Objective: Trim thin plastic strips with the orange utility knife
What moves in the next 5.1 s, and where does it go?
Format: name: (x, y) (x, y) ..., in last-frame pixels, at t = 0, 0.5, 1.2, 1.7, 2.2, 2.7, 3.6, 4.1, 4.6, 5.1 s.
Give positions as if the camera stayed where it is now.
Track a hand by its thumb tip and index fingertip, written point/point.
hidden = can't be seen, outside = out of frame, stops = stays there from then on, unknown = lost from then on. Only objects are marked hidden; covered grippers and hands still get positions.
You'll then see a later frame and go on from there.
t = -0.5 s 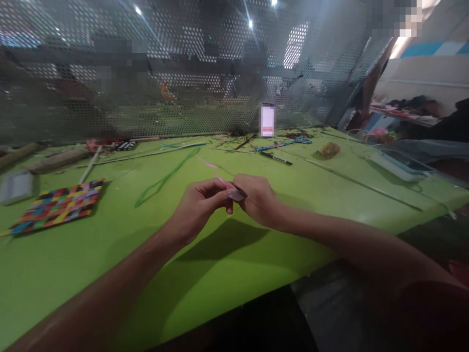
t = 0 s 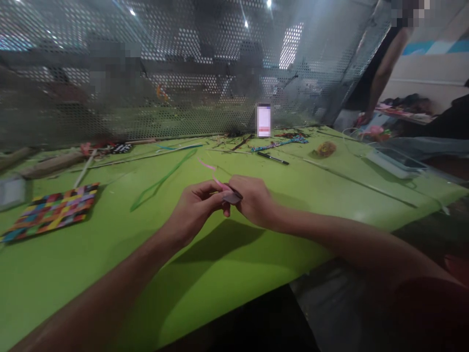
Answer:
orange utility knife: (237, 196) (235, 195) (235, 196) (236, 192) (240, 184) (241, 185) (241, 190) (244, 169) (267, 133) (263, 138)
thin pink plastic strip: (216, 176) (216, 173) (216, 173) (213, 172) (208, 168) (209, 170) (214, 172) (240, 199) (242, 189) (219, 172)
left hand: (233, 194)/(233, 197) (234, 193)/(232, 197) (234, 193)/(233, 198) (231, 191)/(231, 195) (227, 181)/(225, 189) (229, 186)/(225, 194) (230, 188)/(226, 195) (246, 235)/(243, 238) (247, 229)/(242, 230) (237, 204)/(232, 208)
right hand: (230, 191)/(231, 200) (229, 192)/(233, 199) (226, 193)/(232, 200) (231, 193)/(234, 198) (227, 184)/(224, 186) (229, 187)/(230, 188) (232, 188)/(230, 191) (237, 172)/(239, 170) (256, 135)/(262, 141) unknown

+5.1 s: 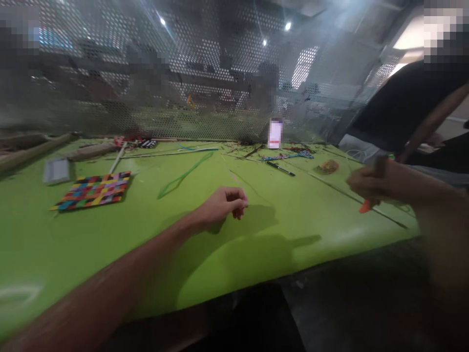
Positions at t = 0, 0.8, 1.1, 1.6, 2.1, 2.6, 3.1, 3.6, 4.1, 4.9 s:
orange utility knife: (274, 151) (267, 158) (255, 172) (250, 173) (251, 173) (257, 178) (247, 192) stops
thin pink plastic strip: (236, 176) (221, 159) (217, 169) (213, 165) (194, 158) (171, 173) (182, 176) (180, 180) (185, 182) (206, 183)
left hand: (248, 204)/(244, 208) (196, 179)/(195, 182) (182, 159)/(181, 166) (227, 169)/(228, 186) (230, 169)/(225, 181) (239, 178)/(238, 190) (246, 188)/(244, 196) stops

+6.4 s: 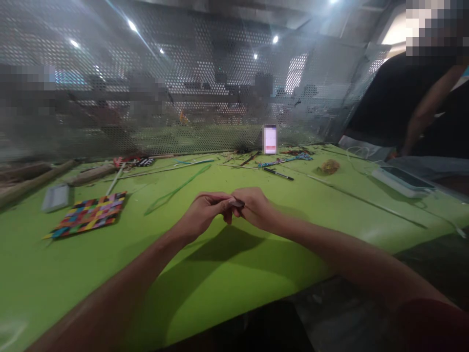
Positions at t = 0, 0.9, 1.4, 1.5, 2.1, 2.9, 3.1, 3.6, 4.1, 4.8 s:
orange utility knife: (239, 203) (248, 186) (247, 191) (247, 192) (246, 195) (244, 202) (246, 196) (249, 193) (241, 205) (251, 195)
thin pink plastic strip: (199, 196) (172, 194) (179, 190) (180, 190) (183, 188) (206, 197) (209, 200) (201, 195) (201, 195) (198, 189)
left hand: (238, 202)/(240, 212) (234, 196)/(233, 205) (235, 198)/(231, 209) (235, 198)/(231, 209) (234, 203)/(231, 213) (236, 215)/(234, 222) (238, 215)/(234, 221) (236, 203)/(237, 208) (236, 205)/(236, 212) (233, 200)/(231, 208)
right hand: (239, 205)/(238, 215) (234, 193)/(233, 192) (234, 197)/(234, 199) (235, 197)/(235, 199) (234, 202)/(236, 205) (236, 208)/(240, 213) (238, 204)/(242, 207) (242, 195)/(254, 198) (239, 201)/(241, 208) (234, 198)/(233, 200)

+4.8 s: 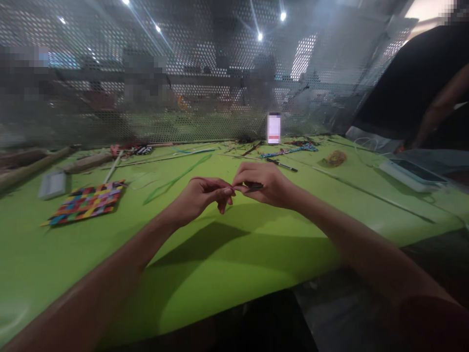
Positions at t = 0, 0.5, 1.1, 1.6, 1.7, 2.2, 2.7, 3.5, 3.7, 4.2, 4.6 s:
orange utility knife: (254, 186) (250, 190) (254, 169) (345, 149) (349, 147) (255, 180) (248, 184) (252, 182) (250, 186) (244, 196) (243, 196)
thin pink plastic strip: (198, 179) (188, 175) (227, 180) (207, 184) (185, 178) (174, 178) (176, 178) (197, 180) (182, 175) (193, 174) (200, 181)
left hand: (235, 191)/(233, 199) (237, 196)/(233, 206) (251, 238)/(247, 245) (240, 195)/(241, 204) (239, 191)/(243, 202) (237, 189)/(237, 203) (236, 187)/(237, 199) (234, 187)/(234, 188) (236, 189)/(235, 192) (242, 194)/(239, 199) (240, 194)/(238, 199)
right hand: (236, 189)/(235, 191) (235, 195)/(235, 195) (247, 170)/(251, 174) (410, 63)/(371, 125) (422, 79)/(379, 123) (237, 188)/(238, 188) (237, 188)/(237, 190) (241, 187)/(247, 190) (241, 188)/(253, 193) (237, 194)/(240, 202) (237, 194)/(238, 202)

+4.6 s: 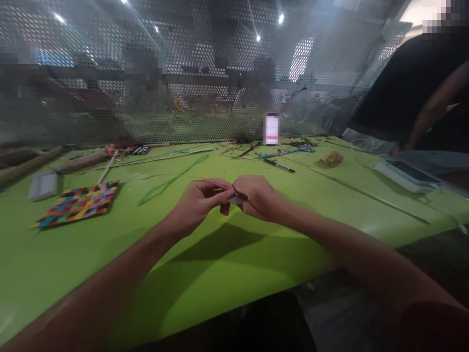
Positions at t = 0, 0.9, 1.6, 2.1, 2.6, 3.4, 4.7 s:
orange utility knife: (240, 197) (239, 195) (239, 194) (238, 195) (236, 194) (248, 179) (243, 188)
thin pink plastic strip: (196, 181) (198, 180) (197, 180) (196, 180) (196, 181) (186, 173) (209, 183)
left hand: (237, 194)/(235, 200) (239, 192)/(236, 198) (237, 193)/(236, 197) (240, 194)/(236, 198) (241, 193)/(237, 196) (232, 185)/(228, 192) (236, 193)/(230, 199)
right hand: (234, 194)/(235, 202) (232, 192)/(234, 202) (228, 193)/(230, 206) (229, 193)/(230, 203) (231, 194)/(230, 204) (234, 181)/(233, 184) (234, 189)/(233, 193)

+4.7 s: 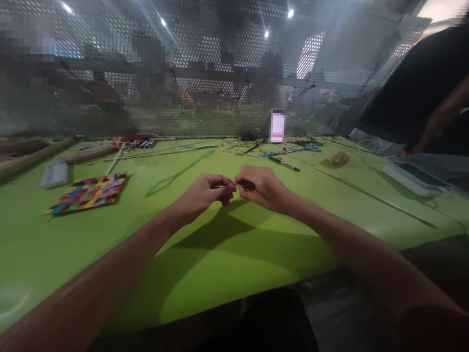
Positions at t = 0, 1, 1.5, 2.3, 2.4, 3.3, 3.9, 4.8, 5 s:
orange utility knife: (248, 185) (248, 188) (249, 181) (303, 151) (294, 150) (306, 151) (246, 190) (241, 188) (241, 188)
thin pink plastic strip: (215, 178) (216, 155) (237, 168) (242, 216) (241, 184) (210, 153) (219, 154) stops
left hand: (241, 189)/(235, 195) (236, 192)/(236, 199) (239, 206)/(234, 211) (234, 231)/(227, 239) (231, 203)/(224, 211) (234, 187)/(230, 189) (242, 185)/(240, 192) stops
right hand: (239, 186)/(238, 189) (239, 191)/(239, 192) (243, 184)/(244, 186) (292, 145)/(291, 150) (284, 147)/(285, 151) (294, 135)/(298, 151) (245, 189)/(245, 194) (241, 185)/(241, 191) (242, 185)/(242, 191)

